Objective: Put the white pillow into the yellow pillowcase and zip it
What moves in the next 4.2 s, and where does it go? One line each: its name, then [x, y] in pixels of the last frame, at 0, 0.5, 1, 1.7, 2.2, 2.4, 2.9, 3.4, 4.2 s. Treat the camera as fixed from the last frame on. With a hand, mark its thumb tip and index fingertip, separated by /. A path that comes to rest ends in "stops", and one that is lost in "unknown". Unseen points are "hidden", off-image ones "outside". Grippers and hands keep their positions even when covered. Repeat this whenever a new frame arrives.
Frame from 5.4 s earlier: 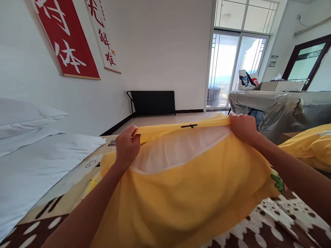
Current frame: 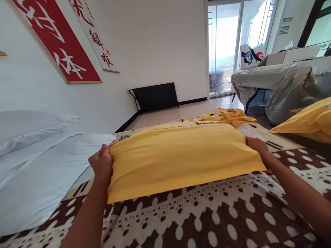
yellow pillowcase: [181, 158] [177, 164] [182, 171] [187, 170] [171, 156] [166, 157] [173, 164] [171, 178] [160, 157]
right hand: [244, 141]/[244, 142] [225, 137]/[224, 143] [239, 148]/[238, 150] [211, 138]/[214, 141] [199, 122]/[203, 125] [193, 135]/[193, 133] [196, 121]/[201, 125] [200, 132]/[207, 137] [196, 149]/[196, 146]

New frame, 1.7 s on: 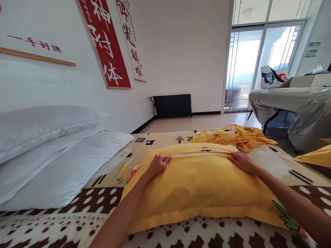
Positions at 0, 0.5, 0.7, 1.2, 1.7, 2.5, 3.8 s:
yellow pillowcase: [199, 185] [187, 167] [179, 167] [187, 176] [186, 190] [176, 166] [181, 163]
left hand: [171, 157]/[166, 163] [144, 142]/[137, 151] [152, 150]/[150, 158] [147, 139]/[145, 148] [142, 152]/[136, 162] [248, 193]/[236, 190] [221, 168]/[219, 166]
right hand: [227, 156]/[229, 159] [217, 137]/[221, 142] [208, 149]/[207, 147] [214, 136]/[218, 140] [218, 148]/[223, 154] [211, 165]/[210, 161] [229, 151]/[223, 146]

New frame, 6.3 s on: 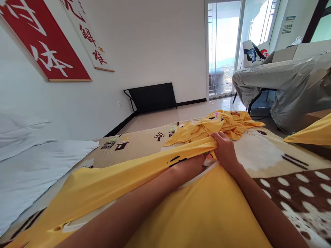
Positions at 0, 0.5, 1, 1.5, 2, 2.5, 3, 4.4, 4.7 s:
yellow pillowcase: [171, 210] [178, 209] [175, 212] [176, 210] [179, 214] [177, 213] [176, 211] stops
white pillow: [98, 212] [133, 200] [130, 202] [134, 200] [137, 199] stops
left hand: [209, 165]/[210, 159] [211, 174]/[215, 173] [204, 165]/[210, 156] [202, 152]/[206, 148] [212, 175]/[216, 172] [214, 165]/[215, 156] [212, 162]/[212, 152] stops
right hand: [217, 148]/[209, 140] [214, 150]/[205, 146] [211, 154]/[204, 147] [215, 150]/[208, 145] [212, 150]/[204, 146] [211, 150]/[203, 145] [214, 151]/[206, 145] [215, 153]/[206, 149] [211, 152]/[205, 147]

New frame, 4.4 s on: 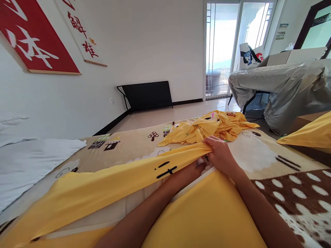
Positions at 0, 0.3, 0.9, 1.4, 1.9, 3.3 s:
left hand: [207, 161]/[208, 152] [206, 163]/[207, 152] [205, 172]/[207, 178] [204, 161]/[208, 152] [203, 159]/[207, 150] [200, 153]/[201, 146]
right hand: [212, 154]/[203, 149] [208, 153]/[202, 147] [208, 153]/[202, 149] [206, 153]/[203, 151] [206, 156]/[201, 153] [205, 156]/[197, 154]

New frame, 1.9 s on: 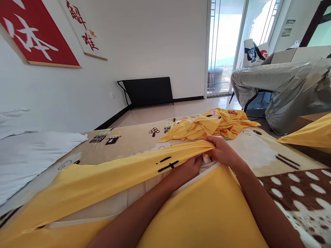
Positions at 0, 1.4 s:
left hand: [204, 155]/[208, 146] [201, 149]/[202, 143]

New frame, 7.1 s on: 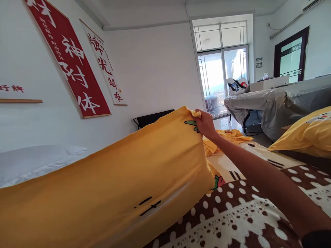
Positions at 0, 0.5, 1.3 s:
yellow pillowcase: [129, 189] [142, 190] [160, 179]
right hand: [193, 115]/[195, 120] [180, 109]/[188, 117] [210, 162]/[208, 172]

